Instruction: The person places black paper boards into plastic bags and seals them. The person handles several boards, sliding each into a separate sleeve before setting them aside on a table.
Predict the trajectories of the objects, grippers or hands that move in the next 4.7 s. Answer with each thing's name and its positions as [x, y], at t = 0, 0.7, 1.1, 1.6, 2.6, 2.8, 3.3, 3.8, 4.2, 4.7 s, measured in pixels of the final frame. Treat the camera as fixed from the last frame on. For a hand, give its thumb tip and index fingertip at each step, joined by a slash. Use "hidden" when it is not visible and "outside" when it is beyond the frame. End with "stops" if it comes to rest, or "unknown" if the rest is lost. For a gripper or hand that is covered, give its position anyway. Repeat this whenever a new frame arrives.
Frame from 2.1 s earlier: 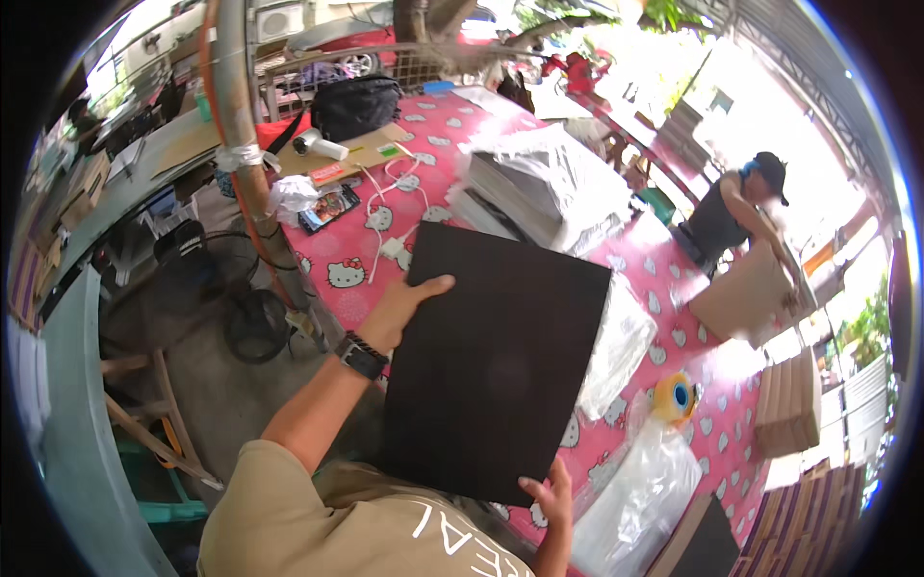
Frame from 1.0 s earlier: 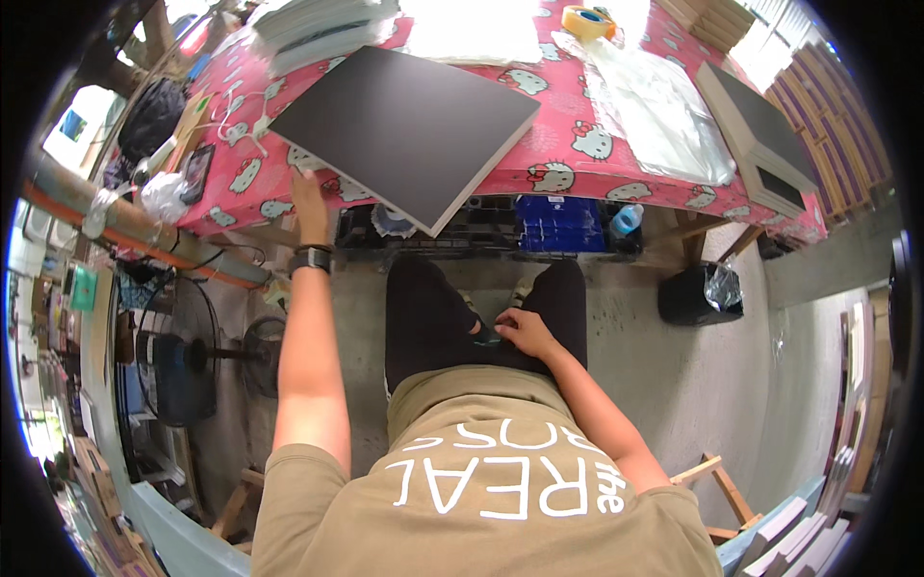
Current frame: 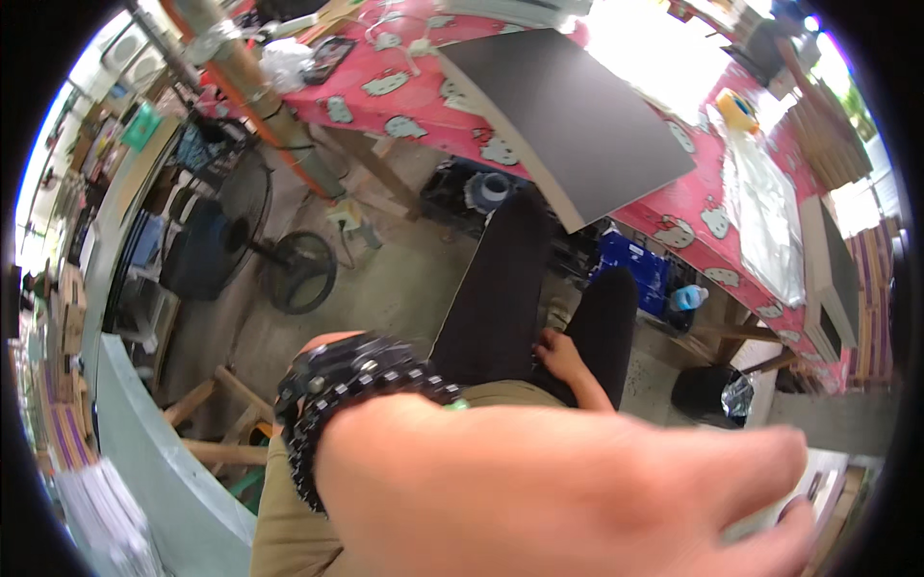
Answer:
stack of black paper boards: [566, 123] [566, 123] [566, 123] [562, 127] [617, 241] [625, 239] [658, 151] [663, 145] [659, 133] [654, 129]
left hand: [669, 523]/[690, 525] [392, 83]/[368, 68] [321, 106]/[279, 113] [436, 48]/[418, 61] [563, 189]/[548, 170] [559, 197]/[546, 167] [567, 188]/[550, 137] [562, 141]/[547, 113] [556, 133]/[542, 109] [538, 144]/[522, 116]
right hand: [534, 347]/[535, 337] [536, 350]/[537, 343] [525, 345]/[525, 339] [585, 216]/[573, 214] [684, 282]/[669, 285] [691, 275]/[684, 271] [733, 208]/[750, 177] [733, 198]/[740, 172] [731, 182]/[736, 161] [724, 195]/[731, 169]

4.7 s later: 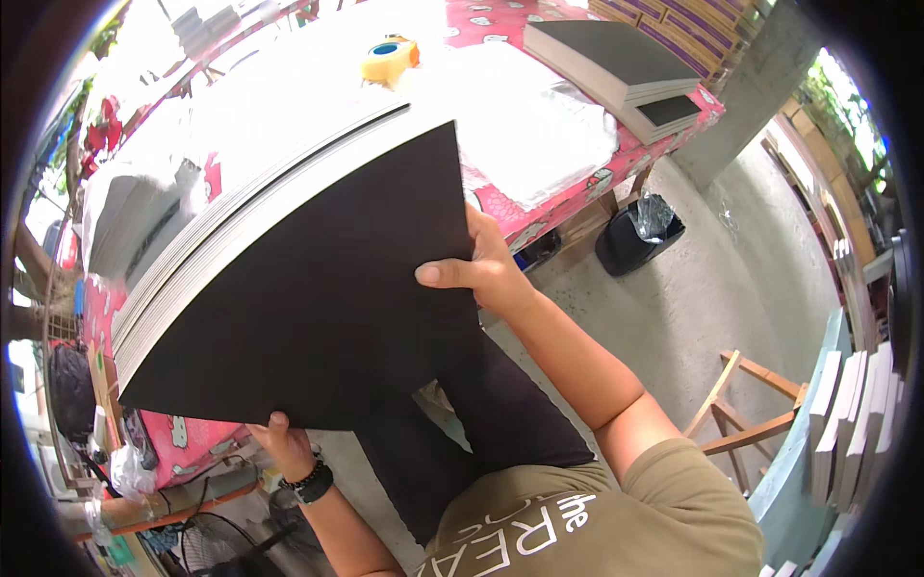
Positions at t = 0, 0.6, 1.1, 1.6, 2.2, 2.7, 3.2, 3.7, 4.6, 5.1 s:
stack of black paper boards: [310, 274] [319, 261] [319, 261] [332, 280] [354, 288] [337, 269] [270, 287] stops
clear plastic bag: hidden hidden hidden hidden hidden hidden [558, 142] [446, 464] [432, 454] [401, 398]
left hand: [275, 414]/[249, 378] [306, 422]/[261, 394] [345, 420]/[287, 413] [373, 400]/[314, 392] [373, 389]/[331, 373] [352, 400]/[323, 385] [290, 470]/[243, 449] [398, 451]/[392, 426] [367, 437]/[385, 421] [290, 428]/[293, 420]
right hand: [420, 278]/[408, 198] [550, 127]/[559, 122] [534, 135]/[548, 129] [430, 209]/[427, 175] [451, 253]/[437, 199] [444, 198]/[432, 173] [564, 178]/[557, 178] [414, 436]/[416, 420] [397, 391]/[407, 386] [510, 249]/[497, 262]

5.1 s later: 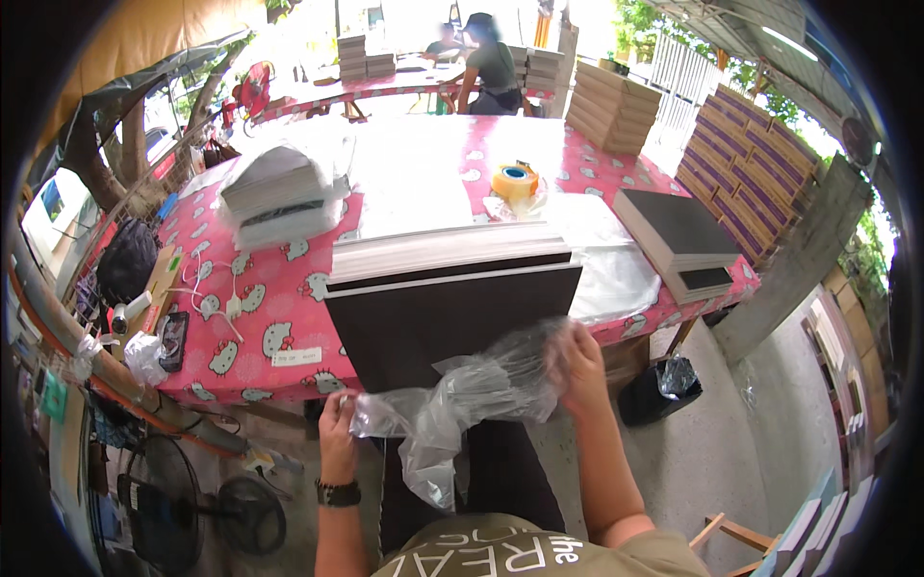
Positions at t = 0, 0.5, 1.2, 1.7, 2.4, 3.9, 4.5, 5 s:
black paper board with white back: [450, 343] [450, 343] [450, 343] [450, 343] [449, 314] [455, 323] stops
clear plastic bag: [459, 401] [425, 392] [497, 440] [492, 422] [485, 360] [536, 402] [497, 420] [533, 374]
left hand: [349, 396]/[354, 392] [299, 409]/[313, 424] [463, 455]/[451, 418] [370, 470]/[384, 460] [377, 369]/[360, 348] [364, 463]/[380, 429] [318, 460]/[347, 426] [388, 405]/[402, 366]
right hand: [568, 327]/[558, 332] [516, 326]/[513, 336] [464, 430]/[460, 418] [578, 407]/[551, 391] [525, 330]/[528, 304] [623, 348]/[581, 321] [618, 400]/[580, 405] [651, 305]/[626, 275]

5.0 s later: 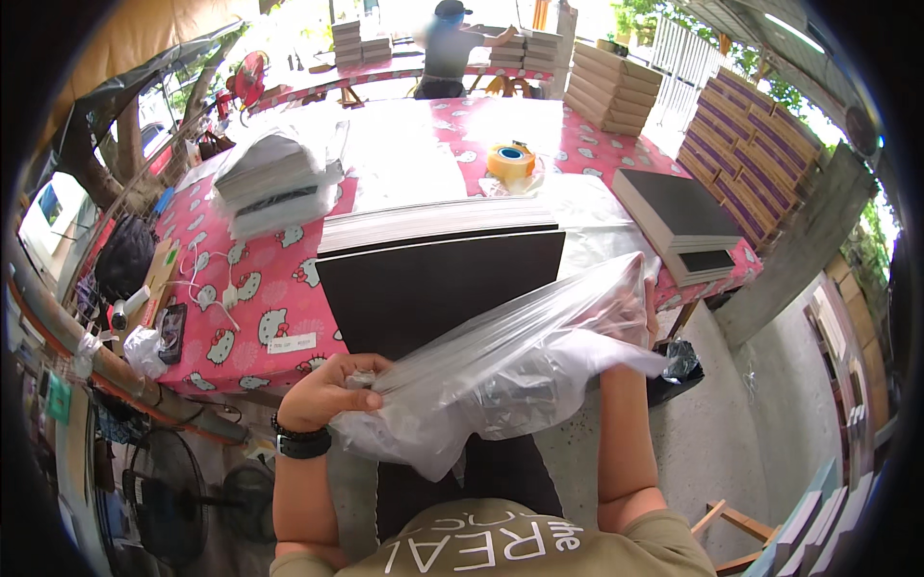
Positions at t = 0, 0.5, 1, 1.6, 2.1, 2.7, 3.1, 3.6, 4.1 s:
black paper board with white back: [437, 306] [437, 306] [455, 331] [465, 337] [461, 375] [467, 446] [477, 503] stops
clear plastic bag: [498, 361] [476, 318] [482, 309] [508, 324] [470, 375] [468, 446] [482, 512] stops
clear plastic bag: [335, 401] [335, 401] [335, 401] [335, 401] [335, 401] [344, 397] [351, 394] [362, 390] [463, 374]
left hand: [376, 391]/[391, 352] [329, 323]/[329, 282] [319, 323]/[320, 277] [309, 329]/[311, 299] [342, 385]/[347, 381] [373, 428]/[370, 421] [317, 410]/[315, 409] [445, 347]/[440, 304] [451, 364]/[445, 354]
right hand: [647, 288]/[621, 256] [618, 290]/[602, 276] [580, 280]/[583, 267] [587, 282]/[570, 278] [572, 345]/[557, 334] [535, 380]/[530, 380] [536, 377]/[539, 376] [448, 368]/[445, 349] [488, 320]/[486, 319]

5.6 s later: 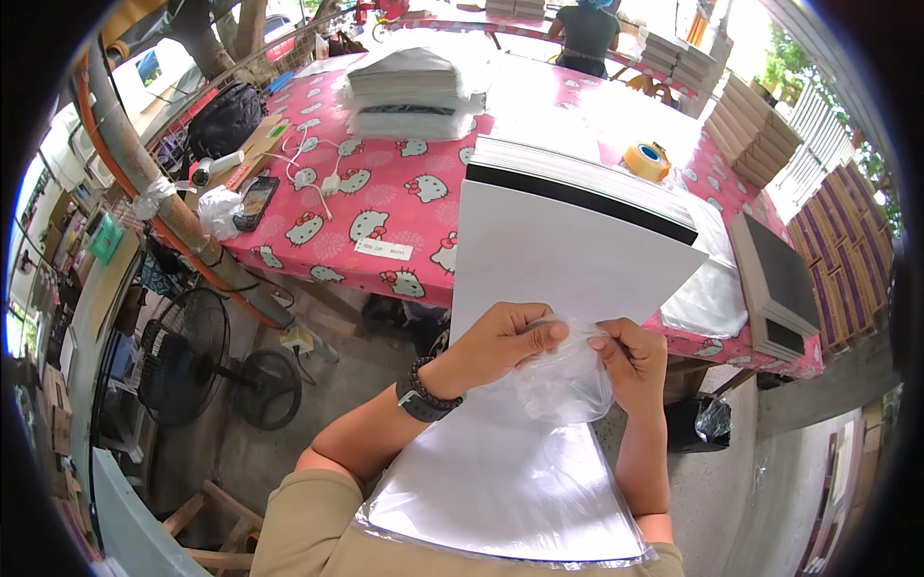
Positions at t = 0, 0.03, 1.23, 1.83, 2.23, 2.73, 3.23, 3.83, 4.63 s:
black paper board with white back: [563, 274] [563, 274] [563, 274] [563, 274] [563, 274] [563, 274] [558, 294] [542, 294] [533, 428]
clear plastic bag: [560, 375] [559, 376] [577, 350] [611, 372] [547, 372] [502, 386] [601, 277] [551, 295] [553, 415]
left hand: [561, 331]/[556, 343] [559, 333]/[555, 342] [528, 348]/[529, 315] [568, 348]/[560, 362] [366, 280]/[407, 289] [350, 310]/[398, 313] [441, 184]/[434, 153] [426, 304]/[440, 311] [396, 416]/[378, 370]
right hand: [590, 339]/[591, 338] [590, 338]/[591, 338] [631, 317]/[625, 308] [659, 335]/[632, 346] [675, 344]/[650, 349] [611, 415]/[580, 403] [697, 281]/[705, 258] [624, 358]/[621, 354] [576, 392]/[578, 389]

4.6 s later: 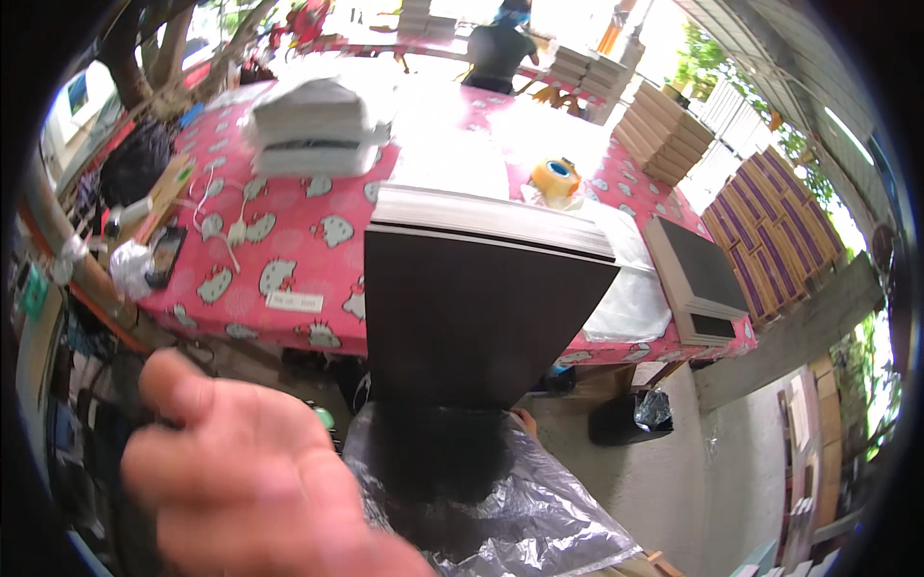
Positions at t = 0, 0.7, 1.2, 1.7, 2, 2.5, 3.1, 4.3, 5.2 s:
stack of black paper boards: [476, 296] [476, 296] [476, 296] [476, 296] [476, 296] [481, 290] [471, 302] [452, 301] [476, 304]
black paper board with white back: [469, 490] [469, 490] [469, 490] [469, 490] [469, 490] [469, 490] [519, 474] [459, 491] [459, 491]
clear plastic bag: [476, 498] [476, 498] [476, 498] [476, 498] [476, 498] [476, 498] [520, 475] [459, 495] [459, 495]
left hand: [346, 527]/[319, 500] [382, 489]/[358, 433] [185, 254]/[163, 252] [221, 188]/[201, 173] [325, 300]/[343, 264] [385, 265]/[399, 208] [351, 441]/[379, 419] [385, 381]/[365, 351] [385, 380]/[384, 369]
right hand: [507, 413]/[508, 410] [502, 422]/[503, 418] [490, 419]/[489, 414] [504, 422]/[503, 416] [512, 415]/[511, 408] [558, 418]/[547, 402] [591, 447]/[559, 443] [536, 367]/[544, 343] [600, 316]/[602, 316]

